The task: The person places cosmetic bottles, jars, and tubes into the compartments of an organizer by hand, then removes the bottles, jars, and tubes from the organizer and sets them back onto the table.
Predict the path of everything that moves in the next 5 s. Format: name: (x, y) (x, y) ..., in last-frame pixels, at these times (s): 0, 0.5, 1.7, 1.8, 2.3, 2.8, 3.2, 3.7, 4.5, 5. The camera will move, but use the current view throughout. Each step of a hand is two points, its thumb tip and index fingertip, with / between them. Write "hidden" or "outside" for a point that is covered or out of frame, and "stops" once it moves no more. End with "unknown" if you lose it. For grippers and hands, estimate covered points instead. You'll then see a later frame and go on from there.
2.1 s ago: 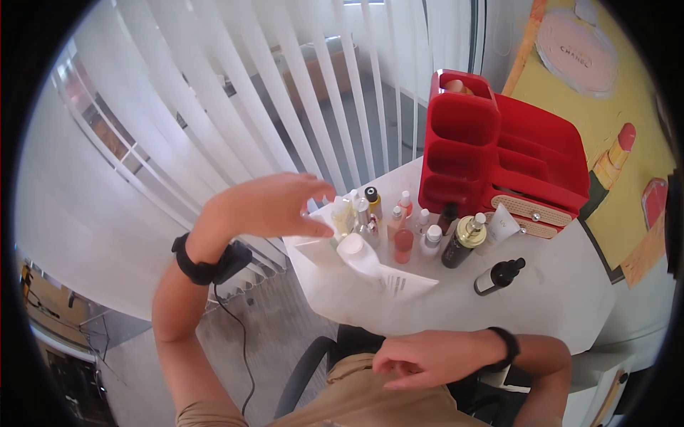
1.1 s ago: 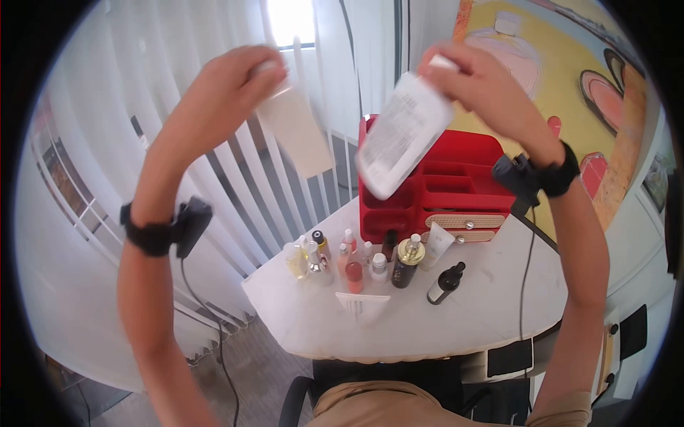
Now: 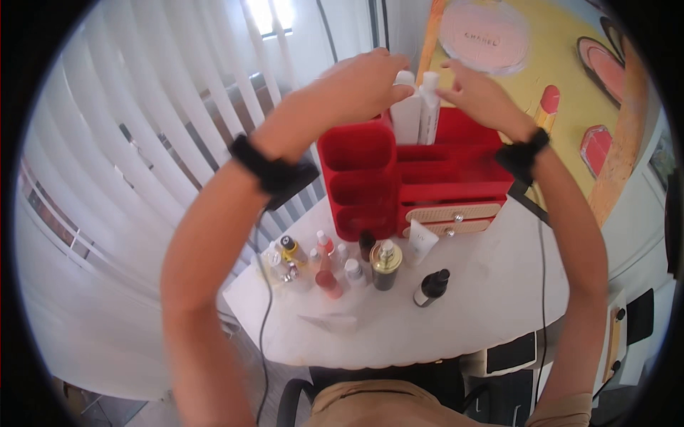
wide white tube: (331, 322) (347, 322) (462, 110) (458, 115) stops
small white tube: (419, 242) (411, 240) (448, 125) stops
dark dropper bottle with white label: (431, 288) (431, 288) (431, 288) (431, 288) (483, 185) (485, 146) (485, 126) (487, 117) (489, 99) hidden
dark spray bottle with gold top: (385, 265) (385, 265) (385, 265) (385, 265) (388, 269) (488, 115) (475, 122) (476, 109) stops
coral cylindrical bottle: (328, 284) (328, 284) (328, 284) (328, 284) (328, 284) (328, 284) (328, 284) (334, 289) (472, 154) (462, 141)
small white bottle with silver collar: (354, 273) (354, 273) (354, 273) (354, 273) (354, 273) (354, 273) (354, 273) (354, 270) (496, 151) (487, 152)
left hand: (409, 87)/(401, 66) (336, 321)/(335, 304) (469, 84)/(457, 66) (460, 134)/(443, 116) (368, 262)/(381, 254) (489, 80)/(483, 76) (487, 94)/(483, 90) (341, 282)/(343, 262) (481, 141)/(475, 140) (373, 220)/(377, 205)
right hand: (440, 87)/(445, 67) (410, 237)/(412, 223) (485, 123)/(482, 103) (485, 191)/(473, 161) (478, 197)/(485, 165) (473, 112)/(478, 96) (489, 110)/(488, 97) (360, 281)/(351, 253) (496, 143)/(496, 127) (467, 239)/(445, 218)

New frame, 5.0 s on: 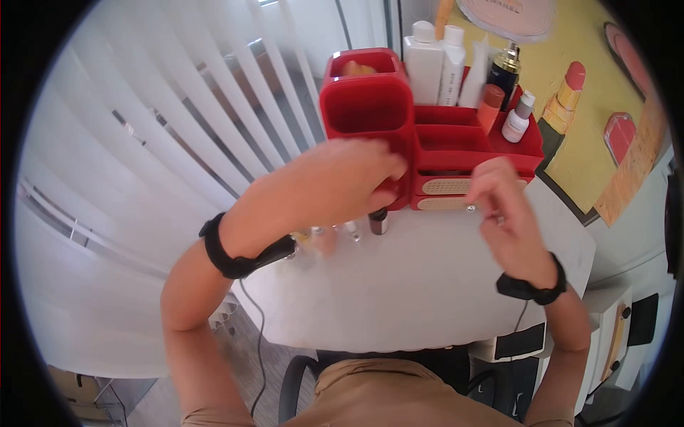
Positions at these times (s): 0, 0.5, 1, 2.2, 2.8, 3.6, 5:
glass bottle with tall silver cap: (290, 251) (291, 253) (302, 252) (512, 114) stops
dark red lip gloss with black cap: (378, 221) (373, 223) (418, 237) hidden (536, 132) stops
clear square perfume bottle: (270, 243) (270, 243) (270, 243) (270, 243) (266, 250) (460, 151) (416, 106)
clear nail polish with white cap: (353, 231) (353, 231) (353, 231) (353, 231) (357, 238) (532, 134) (519, 145)
left hand: (385, 195)/(390, 176) (280, 254)/(287, 238) (291, 255)/(298, 242) (393, 110)/(389, 85) (263, 247)/(263, 234) (442, 120)/(446, 101) (291, 213)/(295, 199)
right hand: (494, 224)/(472, 198) (377, 222)/(374, 208) (426, 230)/(423, 217) (523, 122)/(524, 91) (357, 238)/(359, 229) (538, 124)/(541, 116) (317, 246)/(314, 232)

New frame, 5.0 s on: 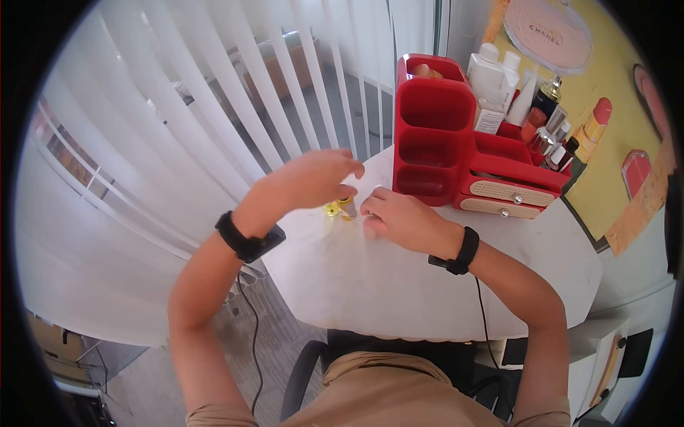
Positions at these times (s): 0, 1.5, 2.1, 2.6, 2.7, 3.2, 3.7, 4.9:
yellow oil bottle with black cap: (346, 206) (488, 131) stops
pink square bottle with silver top: (372, 225) (515, 121) stops
yellow nail polish with white cap: (331, 209) (331, 209) (331, 209) (352, 205) (388, 192) (510, 149) (506, 143) (506, 143)
coral nail polish with white cap: (379, 200) (379, 200) (379, 200) (410, 207) (463, 180) hidden hidden (524, 147)
left hand: (352, 188)/(357, 176) (453, 107)/(462, 97) (324, 195)/(324, 181) (350, 194)/(349, 194) (386, 177)/(383, 174) (504, 135)/(509, 136) (579, 135)/(586, 112) (534, 270)/(550, 269)
right hand: (369, 224)/(366, 211) (517, 98)/(518, 93) (456, 148)/(453, 133) (413, 209)/(413, 205) (472, 172)/(473, 171) (522, 143)/(518, 138) (600, 157)/(581, 131) (481, 296)/(468, 300)

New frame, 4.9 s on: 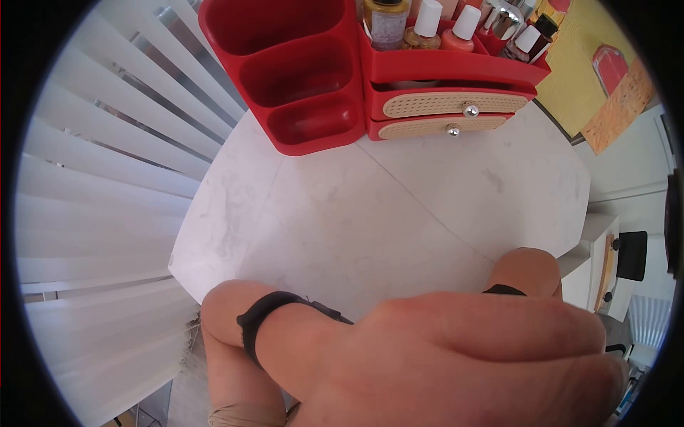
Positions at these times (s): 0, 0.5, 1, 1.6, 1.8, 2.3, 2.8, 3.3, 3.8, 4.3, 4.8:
right hand: (418, 331)/(405, 319) (412, 344)/(400, 330) (405, 355)/(397, 339) (399, 366)/(394, 349) (402, 372)/(396, 351) (400, 394)/(396, 364) (389, 399)/(387, 371) (389, 402)/(390, 375) (385, 405)/(387, 380) (384, 404)/(387, 382) (381, 410)/(386, 387)

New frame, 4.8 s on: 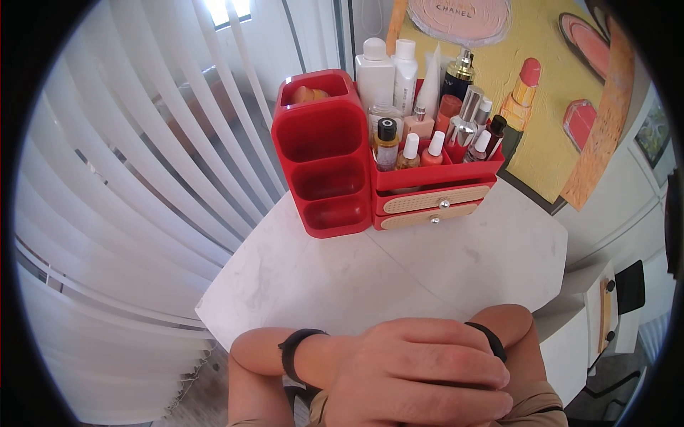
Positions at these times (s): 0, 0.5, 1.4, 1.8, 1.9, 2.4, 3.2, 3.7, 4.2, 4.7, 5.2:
yellow oil bottle with black cap: (386, 145) (386, 145) (386, 145) (386, 145) (386, 145) (386, 145) (386, 145) (351, 144) (319, 145) (229, 263) hidden
yellow nail polish with white cap: (408, 154) (408, 154) (408, 154) (408, 154) (408, 154) (408, 154) (408, 154) (408, 154) (408, 154) (408, 154) (395, 149)
coral nail polish with white cap: (433, 152) (433, 152) (433, 152) (433, 152) (433, 152) (433, 152) (433, 152) (431, 154) (402, 190) (329, 221) (296, 236)
small jar with tan lid: (310, 95) (310, 95) (310, 95) (310, 95) (310, 95) (321, 83) hidden hidden hidden (258, 233) (258, 233)
left hand: outside/(467, 412) outside outside (342, 113)/(367, 116) (314, 65)/(318, 67) (304, 98)/(293, 94) (268, 240)/(265, 226) (393, 142)/(392, 130) (337, 116)/(328, 108) (228, 254)/(229, 245) (292, 193)/(294, 176)
right hand: (388, 393)/(390, 379) (385, 396)/(388, 383) (384, 411)/(388, 393) outside outside outside (404, 250)/(407, 243) (429, 148)/(424, 131) (403, 191)/(403, 169) (289, 236)/(289, 231) (405, 134)/(405, 118)

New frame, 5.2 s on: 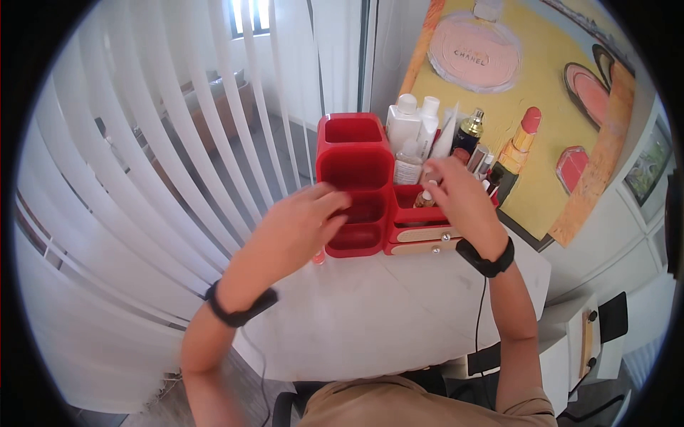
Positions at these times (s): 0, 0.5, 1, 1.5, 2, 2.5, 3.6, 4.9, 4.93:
glass bottle with tall silver cap: (476, 161) (476, 161) (476, 161) (476, 161) (476, 161) (471, 171) (338, 255) hidden hidden
clear square perfume bottle: (407, 167) (417, 164) (276, 276) hidden hidden hidden (274, 271) hidden hidden
yellow nail polish with white cap: (424, 197) (429, 221) (319, 289) (316, 274) (312, 283) stops
left hand: (338, 219)/(340, 206) (420, 143)/(415, 135) (275, 276)/(284, 267) (272, 275)/(284, 265) (280, 267)/(288, 253) (435, 165)/(438, 161) (309, 296)/(311, 294) (452, 182)/(455, 168) (456, 173)/(459, 159)
right hand: (426, 183)/(428, 169) (434, 211)/(436, 198) (317, 288)/(316, 280) (312, 280)/(309, 266) (339, 279)/(335, 260) (470, 161)/(476, 145) (336, 249)/(337, 235) (483, 187)/(483, 178) (487, 185)/(487, 175)

